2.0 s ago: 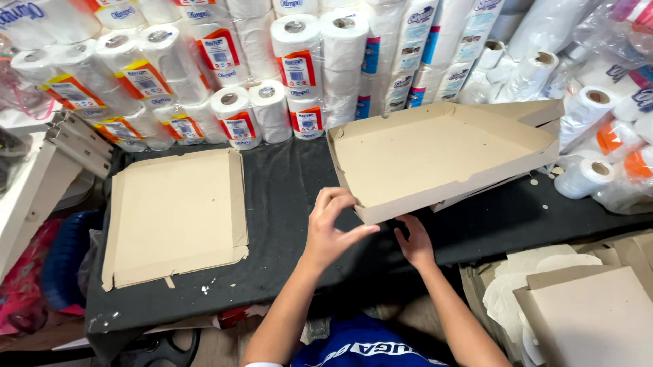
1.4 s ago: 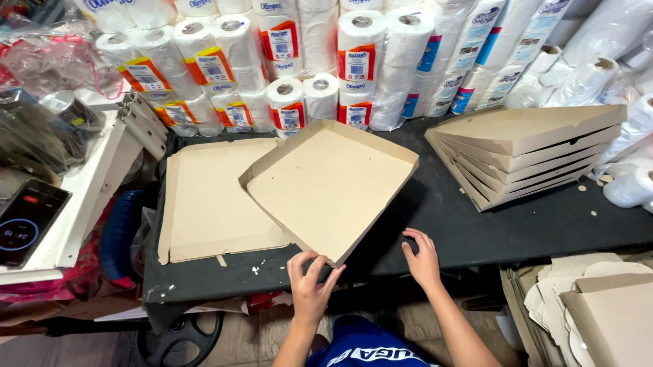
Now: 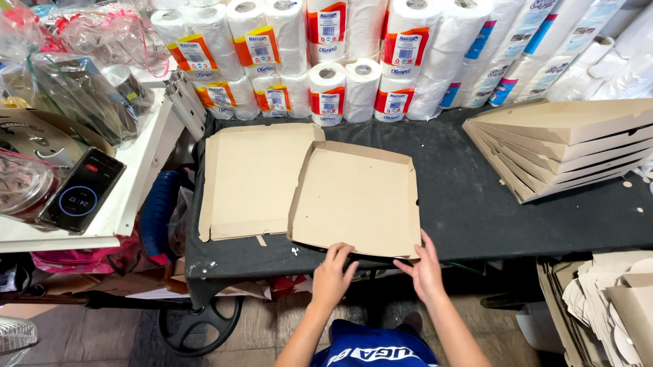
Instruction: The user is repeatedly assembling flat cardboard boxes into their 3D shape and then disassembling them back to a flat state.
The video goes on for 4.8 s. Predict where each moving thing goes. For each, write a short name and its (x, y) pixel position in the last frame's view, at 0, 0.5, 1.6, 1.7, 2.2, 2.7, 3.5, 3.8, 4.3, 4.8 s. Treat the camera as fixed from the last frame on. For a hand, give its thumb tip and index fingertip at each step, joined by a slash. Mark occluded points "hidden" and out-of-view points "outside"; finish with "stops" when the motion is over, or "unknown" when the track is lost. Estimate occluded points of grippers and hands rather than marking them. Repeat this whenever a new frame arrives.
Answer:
brown cardboard box tray: (355, 200) (386, 196) (410, 208) (411, 208) (387, 206) (333, 205) (326, 209) (324, 208) (334, 195) (344, 186)
left hand: (359, 264)/(355, 251) (343, 260)/(345, 249) (376, 272)/(371, 252) (364, 261)/(368, 244) (317, 243)/(315, 220) (317, 280)/(309, 288) (360, 273)/(362, 267) (360, 266)/(360, 258) (319, 270)/(308, 251) (343, 256)/(342, 256)
right hand: (416, 247)/(420, 230) (442, 235)/(446, 232) (417, 262)/(423, 242) (427, 261)/(430, 244) (439, 246)/(433, 232) (428, 192)/(397, 195) (375, 259)/(376, 230) (373, 256)/(369, 233) (402, 217)/(398, 205) (410, 202)/(398, 199)

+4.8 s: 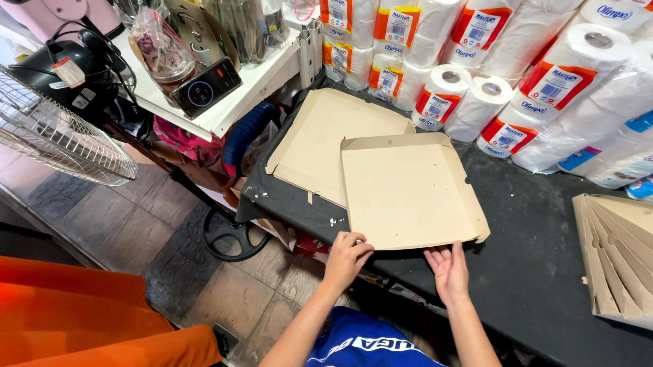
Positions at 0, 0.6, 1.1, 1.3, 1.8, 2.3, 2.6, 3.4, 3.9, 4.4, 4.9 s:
brown cardboard box tray: (408, 192) (419, 193) (422, 193) (422, 197) (433, 200) (460, 196) (411, 138) (347, 159) (343, 149) stops
left hand: (372, 251)/(371, 251) (391, 255)/(389, 252) (382, 257)/(383, 254) (382, 255)/(387, 253) (387, 242)/(396, 240) (384, 236)/(389, 218) (329, 215)/(325, 222) (295, 188)/(292, 186) (305, 180)/(310, 193) stops
right hand: (464, 241)/(454, 232) (408, 252)/(412, 252) (405, 254)/(416, 243) (409, 259)/(414, 247) (439, 264)/(446, 240) (428, 257)/(423, 230) (415, 245)/(418, 225) (386, 210)/(398, 196) (374, 194)/(386, 182) (373, 203)/(382, 191) (393, 243)/(402, 221)

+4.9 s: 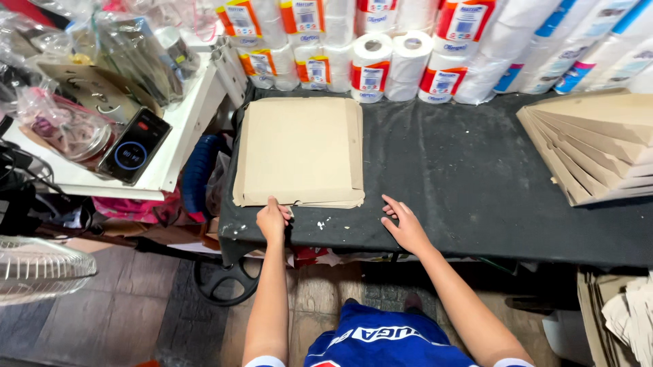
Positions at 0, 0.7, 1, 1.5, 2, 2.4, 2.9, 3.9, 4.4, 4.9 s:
brown cardboard box tray: (602, 122) (602, 122) (602, 122) outside outside outside (455, 132) (377, 192) (378, 189) (372, 188)
left hand: (273, 199)/(288, 211) (378, 215)/(377, 231) (489, 200)/(481, 214) outside/(645, 119) outside (646, 216)/(652, 200) (501, 237)/(505, 230) (427, 245)/(430, 238) (432, 242)/(426, 235) (422, 231)/(418, 238)
right hand: (384, 220)/(383, 197) (495, 241)/(493, 224) (532, 246)/(531, 230) (545, 248)/(542, 236) (545, 248)/(540, 237) (541, 245)/(534, 237) (500, 226)/(481, 217) (436, 235)/(432, 217) (442, 224)/(436, 212) (434, 228)/(424, 219)

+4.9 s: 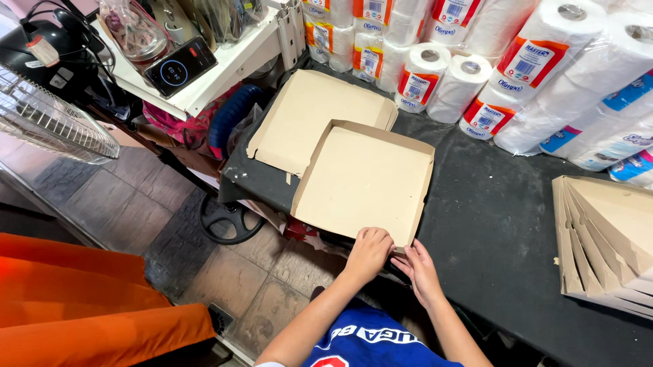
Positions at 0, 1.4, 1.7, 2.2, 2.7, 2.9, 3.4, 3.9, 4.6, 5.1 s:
brown cardboard box tray: (364, 185) (404, 190) (405, 196) (404, 202) (432, 221) (437, 217) (443, 229) (445, 232) (442, 238) (449, 241)
left hand: (394, 244)/(388, 248) (373, 261)/(376, 254) (376, 251)/(369, 252) (375, 258)/(367, 258) (353, 230)/(357, 213) (349, 223)/(355, 214) (372, 273)/(377, 270) (372, 269)/(373, 269) (376, 263)/(380, 254) (349, 218)/(360, 200)
right hand: (405, 246)/(403, 235) (384, 247)/(392, 242) (395, 256)/(400, 249) (378, 265)/(400, 252) (465, 302)/(465, 292) (485, 312)/(474, 295) (392, 272)/(407, 269) (393, 276)/(409, 273) (420, 298)/(433, 289) (455, 318)/(463, 305)

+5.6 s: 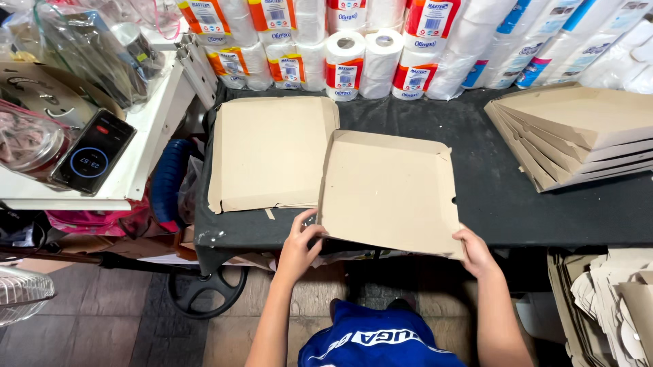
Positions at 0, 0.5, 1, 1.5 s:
brown cardboard box tray: (389, 194) (354, 179) (367, 182) (365, 185)
left hand: (321, 242)/(327, 231) (355, 252)/(355, 251) (375, 256)/(381, 253) (391, 268)/(386, 249)
right hand: (452, 236)/(446, 218) (410, 221)/(404, 214) (399, 240)/(417, 222) (405, 241)/(419, 225)

